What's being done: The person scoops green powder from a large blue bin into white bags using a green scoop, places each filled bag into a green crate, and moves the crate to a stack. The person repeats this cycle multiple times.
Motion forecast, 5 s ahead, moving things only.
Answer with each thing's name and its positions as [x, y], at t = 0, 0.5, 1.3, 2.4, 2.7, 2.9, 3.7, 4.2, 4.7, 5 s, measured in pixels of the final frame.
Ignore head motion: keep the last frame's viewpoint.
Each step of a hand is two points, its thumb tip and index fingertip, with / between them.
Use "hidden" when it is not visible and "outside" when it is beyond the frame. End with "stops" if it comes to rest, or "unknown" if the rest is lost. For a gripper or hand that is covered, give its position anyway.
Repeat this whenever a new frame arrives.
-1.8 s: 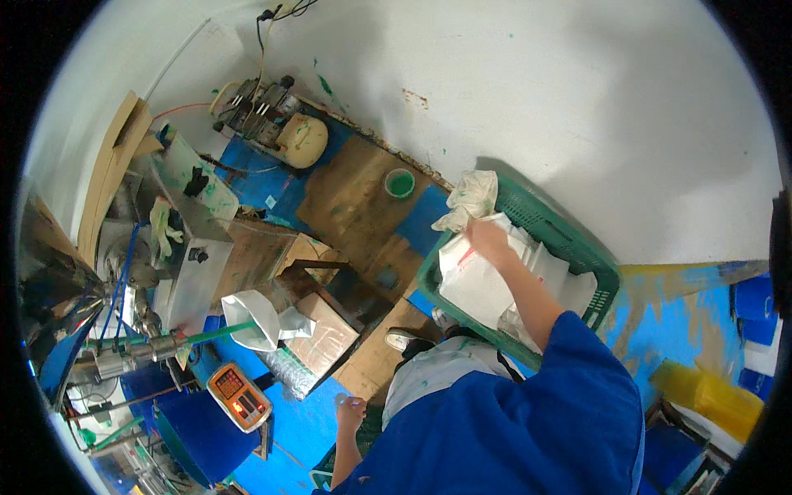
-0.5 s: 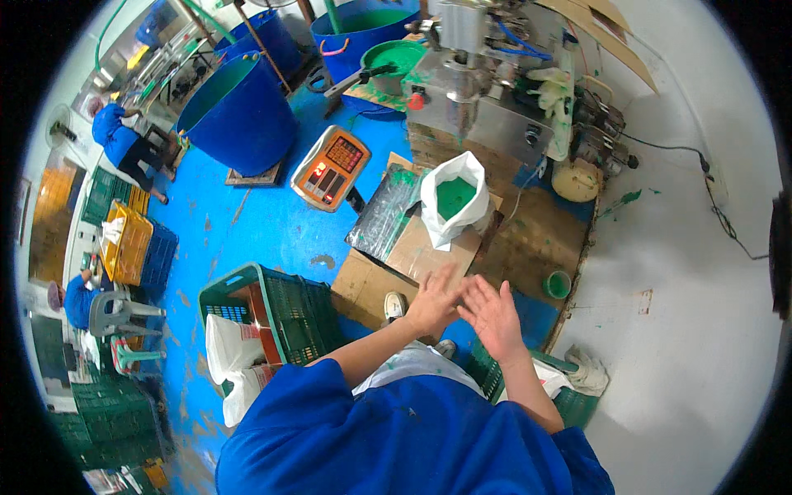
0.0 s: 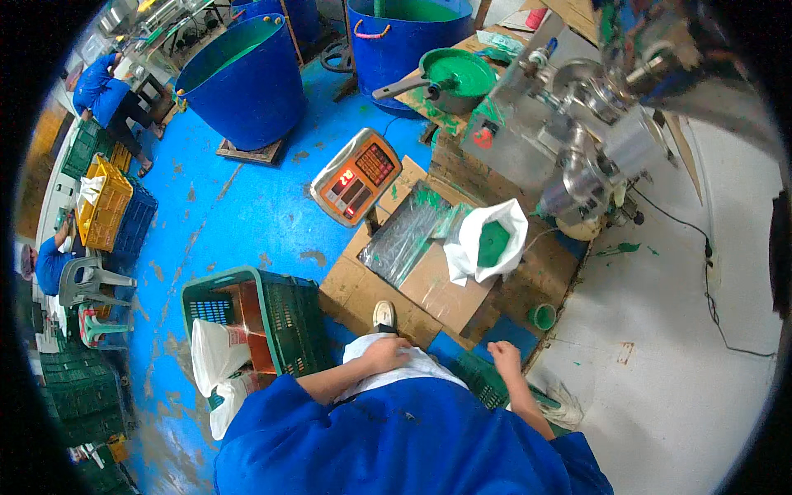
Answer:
black-handled ladle coated in green: [439, 84] [441, 88] [452, 47] [490, 252] [476, 236] [469, 233] [438, 82] stops
white bag with red print: [488, 243] [488, 243] [488, 243] [488, 243] [488, 243] [488, 243] [488, 243] [489, 246] [337, 291] [184, 322]
left hand: [412, 357]/[411, 346] [431, 104]/[447, 76] [447, 42]/[443, 34] [489, 263]/[487, 256] [464, 231]/[461, 238] [440, 221]/[438, 229] [417, 178]/[414, 182] [449, 260]/[445, 257] [296, 295]/[297, 287] [193, 359]/[184, 352]
right hand: [492, 345]/[493, 351] [514, 316]/[513, 318] [493, 381]/[490, 382] [510, 383]/[508, 386] [511, 381]/[508, 384] [515, 368]/[512, 370] [532, 232]/[530, 236] [523, 238]/[530, 238] [377, 228]/[384, 224] [177, 285]/[181, 273]

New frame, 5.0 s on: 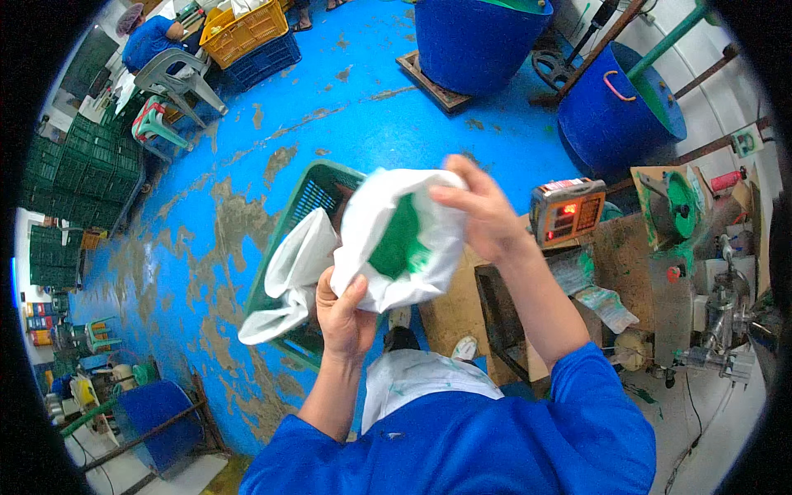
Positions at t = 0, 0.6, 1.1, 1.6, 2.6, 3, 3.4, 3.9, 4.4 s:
white bag with red print: [398, 239] [333, 191] [358, 204] stops
white bag with red print: hidden hidden [514, 478] [490, 463] [615, 334] [622, 333] [628, 343] [619, 340] [617, 337]
left hand: [360, 284]/[347, 266] [280, 209]/[268, 210] [323, 141]/[313, 138] [524, 368]/[526, 364] [607, 287]/[599, 288] [591, 333]/[603, 327] [595, 343]/[595, 341] [562, 327]/[560, 319] [649, 206]/[657, 179]
right hand: [435, 195]/[448, 185] [360, 145]/[357, 130] [522, 408]/[516, 406] [497, 458]/[493, 454] [620, 345]/[607, 347] [623, 348]/[617, 349] [626, 348]/[616, 341] [606, 362]/[600, 355] [526, 435]/[522, 435]

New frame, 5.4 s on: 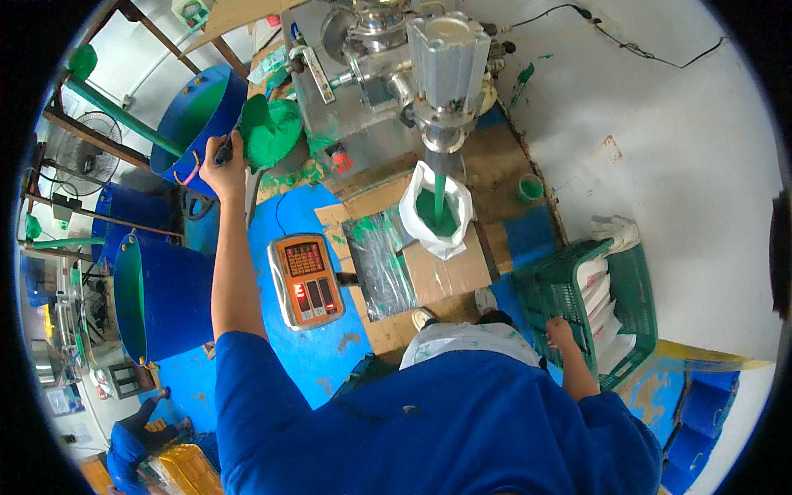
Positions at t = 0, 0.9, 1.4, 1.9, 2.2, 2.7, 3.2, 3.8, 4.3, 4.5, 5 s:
black-handled ladle coated in green: [241, 130] [245, 141] [243, 146] [235, 157] [265, 152] [269, 160] [269, 160] [269, 160] hidden hidden hidden
white bag with red print: [436, 210] [436, 210] [436, 210] [436, 210] [436, 210] [436, 210] [435, 287] outside [442, 467] stops
left hand: [236, 133]/[231, 144] [241, 139]/[234, 150] [245, 146]/[237, 156] [226, 157]/[225, 171] [265, 161]/[252, 153] [432, 254]/[428, 249] [431, 282]/[430, 284] outside [454, 475]/[453, 475] [451, 487]/[449, 490] [418, 432]/[415, 428]
right hand: [547, 325]/[547, 326] [549, 324]/[549, 324] [548, 326]/[549, 326] [550, 323]/[551, 323] [548, 302]/[549, 304] [443, 169]/[444, 167] [452, 213]/[452, 208] outside [422, 464]/[411, 460] [422, 452]/[412, 449] [594, 286]/[591, 293]

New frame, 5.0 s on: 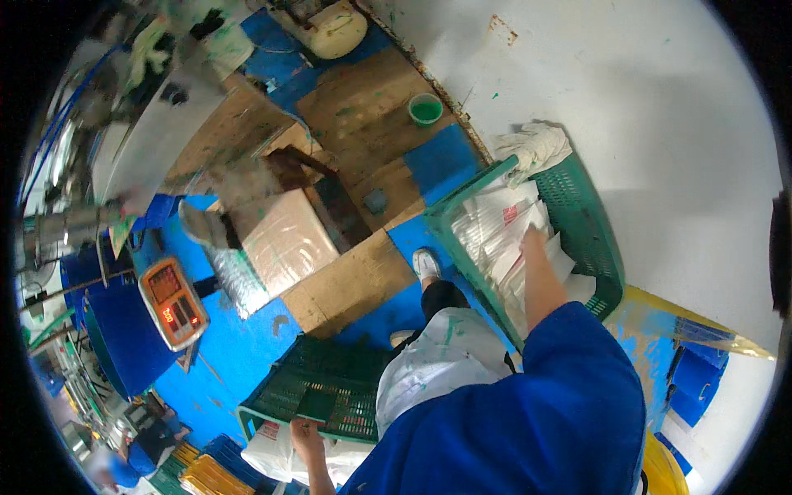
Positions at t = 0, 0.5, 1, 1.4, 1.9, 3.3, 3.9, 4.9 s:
white bag with red print: [505, 229] [485, 234] [214, 217] [232, 199] [231, 205] [224, 207] stops
left hand: [314, 427]/[309, 423] [359, 315]/[360, 311] [188, 232]/[203, 240] [193, 214]/[190, 219] [258, 224]/[261, 211] [289, 314]/[284, 319] [356, 255]/[336, 224] [317, 336]/[317, 336]
right hand: [527, 217]/[527, 226] [487, 241]/[466, 241] [223, 181]/[239, 192] [259, 154]/[272, 162] [221, 163]/[237, 164] [351, 182]/[352, 189] [297, 257]/[287, 280] [414, 204]/[410, 212]

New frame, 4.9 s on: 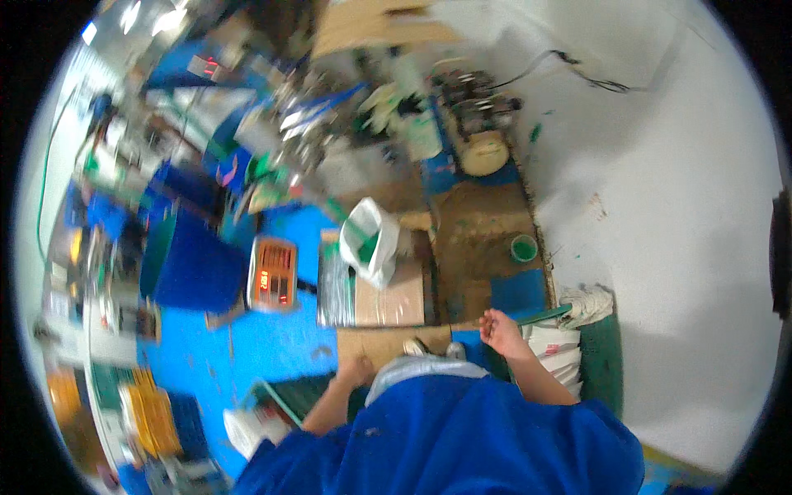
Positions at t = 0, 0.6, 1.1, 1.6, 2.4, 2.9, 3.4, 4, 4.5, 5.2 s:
white bag with red print: [369, 243] [369, 243] [369, 243] [403, 244] [334, 289] [274, 436] [318, 442] [311, 462] hidden hidden
white bag with red print: hidden hidden hidden hidden hidden hidden hidden hidden [536, 364] [409, 317]
left hand: [368, 368]/[367, 369] [366, 379]/[364, 381] [405, 334]/[392, 310] [371, 281]/[373, 279] [304, 308]/[304, 305] [281, 456]/[277, 452] [319, 452]/[321, 450] [281, 459]/[279, 461] [371, 386]/[361, 390] [362, 302]/[373, 305]
right hand: [493, 310]/[488, 315] [459, 298]/[453, 306] [395, 294]/[374, 316] [415, 208]/[420, 210] [341, 253]/[341, 253] [232, 425]/[234, 420] [288, 435]/[283, 431] [304, 361]/[306, 358] [555, 365]/[548, 374] [382, 299]/[380, 309]

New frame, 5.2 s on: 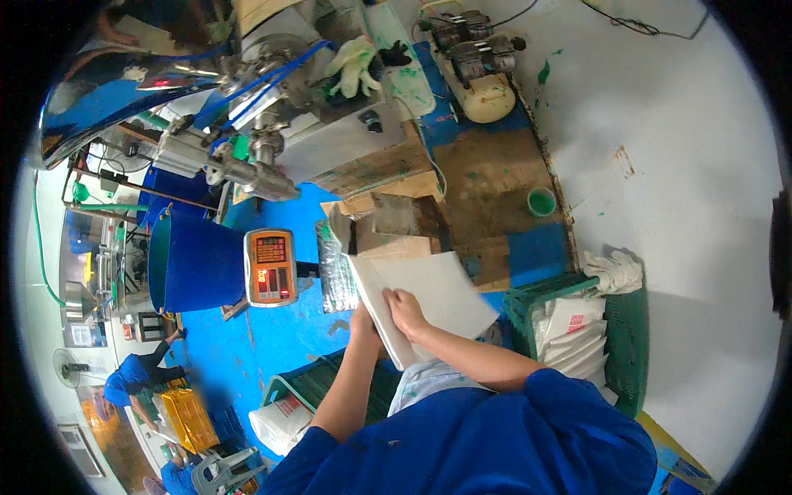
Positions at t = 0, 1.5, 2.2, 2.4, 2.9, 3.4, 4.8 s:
white bag with red print: [418, 303] [365, 224] stops
left hand: [365, 292]/[378, 292] [373, 308]/[375, 304] [369, 342]/[368, 344] [383, 336]/[381, 336] [355, 346]/[353, 346] [374, 334]/[373, 336] [427, 320]/[418, 293]
right hand: [386, 289]/[386, 297] [395, 193]/[392, 201] [498, 293]/[497, 298] [493, 298]/[495, 300] [473, 281]/[476, 282] [507, 305]/[508, 307] [406, 273]/[383, 298]

